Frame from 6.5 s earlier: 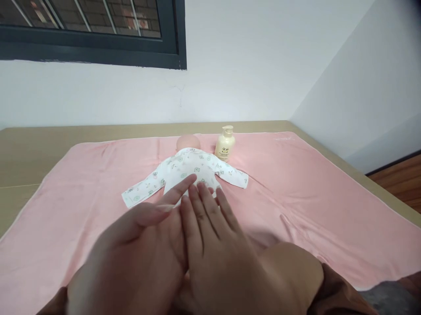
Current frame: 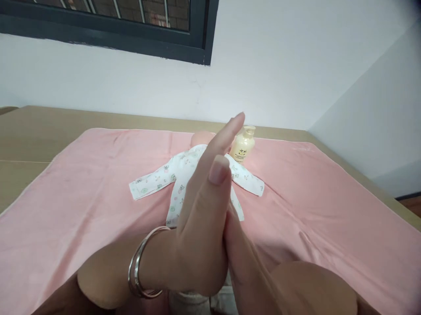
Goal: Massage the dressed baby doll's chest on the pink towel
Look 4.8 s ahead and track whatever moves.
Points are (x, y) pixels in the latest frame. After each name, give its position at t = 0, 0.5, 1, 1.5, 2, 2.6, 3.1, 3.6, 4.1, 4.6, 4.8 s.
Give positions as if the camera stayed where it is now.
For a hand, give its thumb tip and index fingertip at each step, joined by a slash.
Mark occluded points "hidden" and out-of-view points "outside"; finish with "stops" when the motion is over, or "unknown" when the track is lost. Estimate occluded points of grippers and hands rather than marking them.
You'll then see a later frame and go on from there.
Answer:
baby doll in white printed pajamas: (184, 188) (184, 188) (184, 188) (201, 206) (200, 207) (201, 207) (204, 204) stops

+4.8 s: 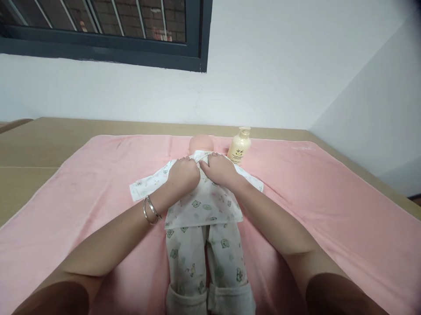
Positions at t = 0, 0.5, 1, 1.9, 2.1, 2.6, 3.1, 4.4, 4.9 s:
left hand: (192, 168)/(193, 173) (194, 160)/(194, 164) (194, 161)/(196, 164) (199, 165)/(197, 164) (198, 160)/(196, 165) (198, 162)/(195, 163) unknown

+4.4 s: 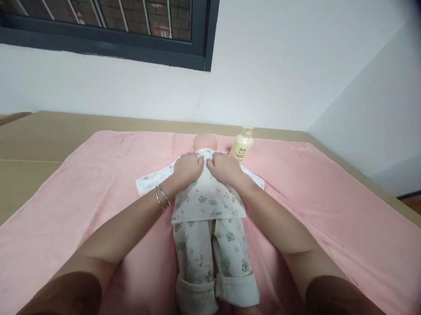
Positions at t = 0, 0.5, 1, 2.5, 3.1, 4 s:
left hand: (201, 157)/(197, 162) (204, 165)/(202, 165) (205, 163)/(200, 160) (203, 164)/(204, 155) (203, 162)/(203, 157) (201, 160)/(202, 153)
right hand: (210, 159)/(213, 163) (210, 160)/(213, 161) (209, 159)/(213, 160) (211, 163)/(210, 155) (208, 162)/(209, 156) (207, 158)/(206, 152)

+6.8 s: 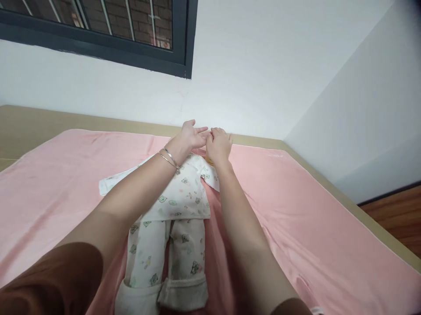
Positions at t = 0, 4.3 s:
left hand: (197, 122)/(208, 129) (130, 115)/(164, 112)
right hand: (213, 135)/(209, 130) (71, 178)/(126, 119)

